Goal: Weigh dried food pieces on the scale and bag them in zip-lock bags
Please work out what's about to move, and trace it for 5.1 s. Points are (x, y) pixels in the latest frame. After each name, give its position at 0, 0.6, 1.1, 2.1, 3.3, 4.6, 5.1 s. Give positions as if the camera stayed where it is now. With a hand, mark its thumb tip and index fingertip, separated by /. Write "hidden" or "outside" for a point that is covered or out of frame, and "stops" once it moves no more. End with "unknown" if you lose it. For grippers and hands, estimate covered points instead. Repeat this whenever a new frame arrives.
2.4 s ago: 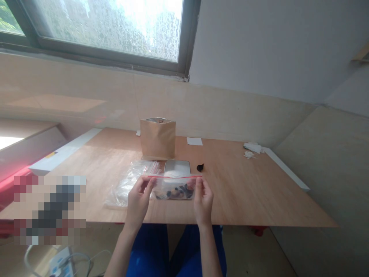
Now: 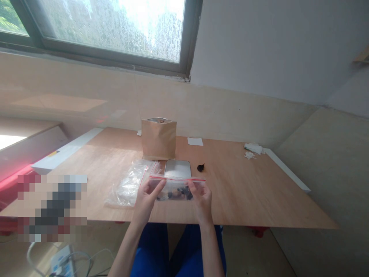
filled zip-lock bag of dried pieces: (175, 189) (176, 191) (175, 191) (176, 191) (192, 191) (227, 179) (227, 179)
brown kraft paper pouch: (159, 139) (159, 139) (159, 139) (159, 139) (159, 139) (157, 140) (152, 153)
small dark dried piece: (201, 168) (201, 168) (201, 168) (201, 168) (201, 168) (198, 168) (187, 169)
left hand: (165, 181)/(166, 181) (169, 182)/(169, 182) (171, 185)/(172, 186) (174, 185)/(175, 186) (158, 177)/(175, 182) (154, 156)/(148, 149) (150, 155)/(148, 151)
right hand: (188, 181)/(186, 182) (187, 182)/(187, 184) (182, 187)/(179, 187) (177, 185)/(177, 186) (214, 175)/(203, 185) (205, 172)/(201, 162) (197, 169)/(191, 167)

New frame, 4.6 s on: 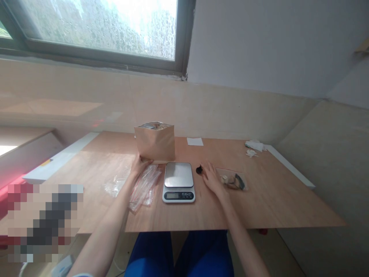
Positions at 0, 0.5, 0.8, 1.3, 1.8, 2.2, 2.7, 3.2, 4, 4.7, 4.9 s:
brown kraft paper pouch: (155, 142) (151, 157) (152, 159) (156, 158) (160, 156) (160, 156) (159, 157) (160, 151) (157, 140) stops
small dark dried piece: (199, 170) (189, 173) (180, 175) stops
curved brown dried piece: hidden hidden hidden hidden hidden hidden hidden (167, 156) (171, 177) (176, 199) (176, 199)
round pale dried slice: hidden hidden hidden hidden hidden hidden hidden (170, 162) (185, 168) (191, 170) (190, 169)
right hand: (207, 174)/(202, 163) (198, 171)/(192, 169) (182, 172)/(177, 168) (158, 173)/(149, 168) (154, 164)/(162, 155) (148, 164)/(153, 157) (157, 166)/(152, 162) (171, 160)/(168, 153) (177, 180)/(171, 175) (189, 168)/(190, 165) (189, 166)/(188, 168)

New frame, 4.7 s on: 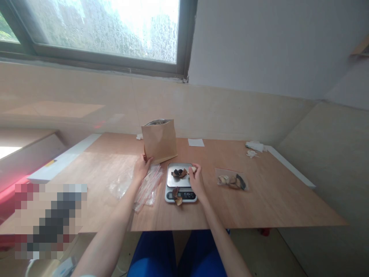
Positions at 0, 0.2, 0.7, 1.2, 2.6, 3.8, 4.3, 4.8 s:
curved brown dried piece: (178, 198) (178, 198) (178, 205) (183, 205) (182, 177) stops
round pale dried slice: (194, 169) (193, 169) (208, 171) (208, 171) (207, 169) (188, 170) stops
left hand: (153, 157)/(149, 157) (152, 157)/(149, 157) (152, 157)/(147, 152) (128, 154)/(129, 150) (151, 179)/(156, 177) (150, 189)/(150, 192) (147, 185)/(146, 186) (149, 176)/(145, 173)
right hand: (191, 168)/(192, 165) (190, 167)/(190, 169) (174, 207)/(173, 197) (185, 206)/(178, 202) (204, 169)/(203, 164) (204, 182)/(198, 182) (189, 186)/(183, 185) (195, 184)/(190, 184)

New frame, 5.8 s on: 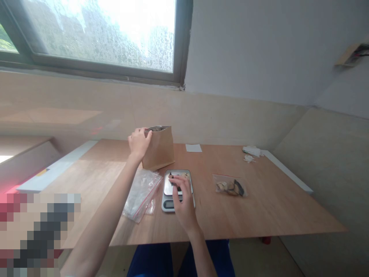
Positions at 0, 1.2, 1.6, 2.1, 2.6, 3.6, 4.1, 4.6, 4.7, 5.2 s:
brown kraft paper pouch: (159, 148) (161, 165) (162, 165) (162, 165) (161, 160) (158, 148) stops
curved brown dried piece: (178, 185) (178, 185) (178, 185) (178, 185) (178, 185) (178, 185) (177, 184) (164, 178) (160, 182) (162, 187)
pale dried slices with dark rind: hidden hidden hidden hidden (170, 161) (203, 194) (203, 192) (186, 188) (182, 189) (183, 183)
left hand: (151, 131)/(149, 129) (152, 176)/(152, 172) (153, 175)/(155, 172) (154, 172)/(155, 168) (152, 155)/(153, 153) (174, 179)/(175, 174) (174, 187)/(176, 187) (160, 188)/(162, 186) (156, 190)/(157, 189) (158, 198)/(159, 196)
right hand: (176, 187)/(169, 181) (162, 172)/(154, 169) (165, 176)/(160, 172) (161, 177)/(160, 172) (174, 160)/(172, 157) (208, 184)/(202, 189) (203, 187)/(200, 183) (184, 190)/(186, 185) (179, 190)/(180, 185) (186, 189)/(186, 182)

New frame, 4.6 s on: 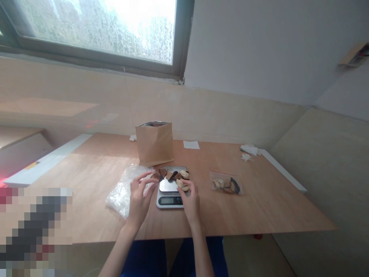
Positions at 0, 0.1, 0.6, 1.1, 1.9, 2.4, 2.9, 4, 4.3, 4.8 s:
clear zip-lock bag with red seal: hidden hidden hidden hidden (143, 185) (164, 181) (153, 175) (159, 181) (157, 173) (154, 176)
curved brown dried piece: (160, 175) (154, 179) (157, 183) (182, 193) (201, 185) stops
pale dried slices with dark rind: (182, 185) (178, 185) (179, 180) (178, 179) (178, 179) (179, 179) (179, 179) (169, 181) hidden hidden
left hand: (155, 184)/(157, 183) (151, 187)/(152, 185) (153, 195)/(154, 193) (173, 202)/(174, 193) (138, 192)/(140, 190) (159, 189)/(159, 182) (146, 175)/(147, 175) (153, 177)/(154, 179) (149, 177)/(154, 177) (144, 179)/(149, 176)
right hand: (180, 187)/(182, 182) (175, 187)/(176, 182) (182, 186)/(182, 179) (183, 193)/(182, 184) (202, 178)/(205, 178) (170, 186)/(170, 186) (181, 182)/(178, 179) (165, 180)/(164, 177) (157, 183)/(149, 187) (185, 178)/(182, 170)

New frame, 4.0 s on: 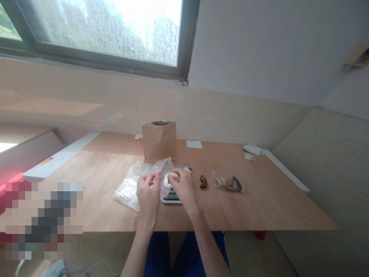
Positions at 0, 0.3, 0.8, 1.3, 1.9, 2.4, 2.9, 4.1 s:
clear zip-lock bag with red seal: (164, 176) (162, 169) (159, 172) (161, 175) (161, 176) (162, 178) (160, 183) (161, 184)
round pale dried slice: (188, 170) (188, 170) (186, 171) (174, 166) (167, 179) (167, 180) hidden hidden
pale dried slices with dark rind: (174, 177) hidden hidden hidden (158, 184) (159, 186) hidden hidden
brown and black dried piece: (175, 173) (175, 173) (175, 173) (176, 175) (176, 177) (181, 172) (161, 177) (161, 176)
left hand: (158, 173)/(160, 175) (155, 173)/(159, 173) (150, 174)/(154, 172) (153, 174)/(156, 170) (149, 175)/(153, 171) (151, 176)/(155, 172) (150, 177)/(154, 173) (154, 178)/(157, 173)
right hand: (170, 176)/(168, 173) (162, 178)/(155, 181) (189, 175)/(185, 168) (173, 166)/(175, 163) (178, 180)/(175, 177) (174, 170)/(174, 169) (170, 165)/(165, 162) (163, 177)/(156, 174)

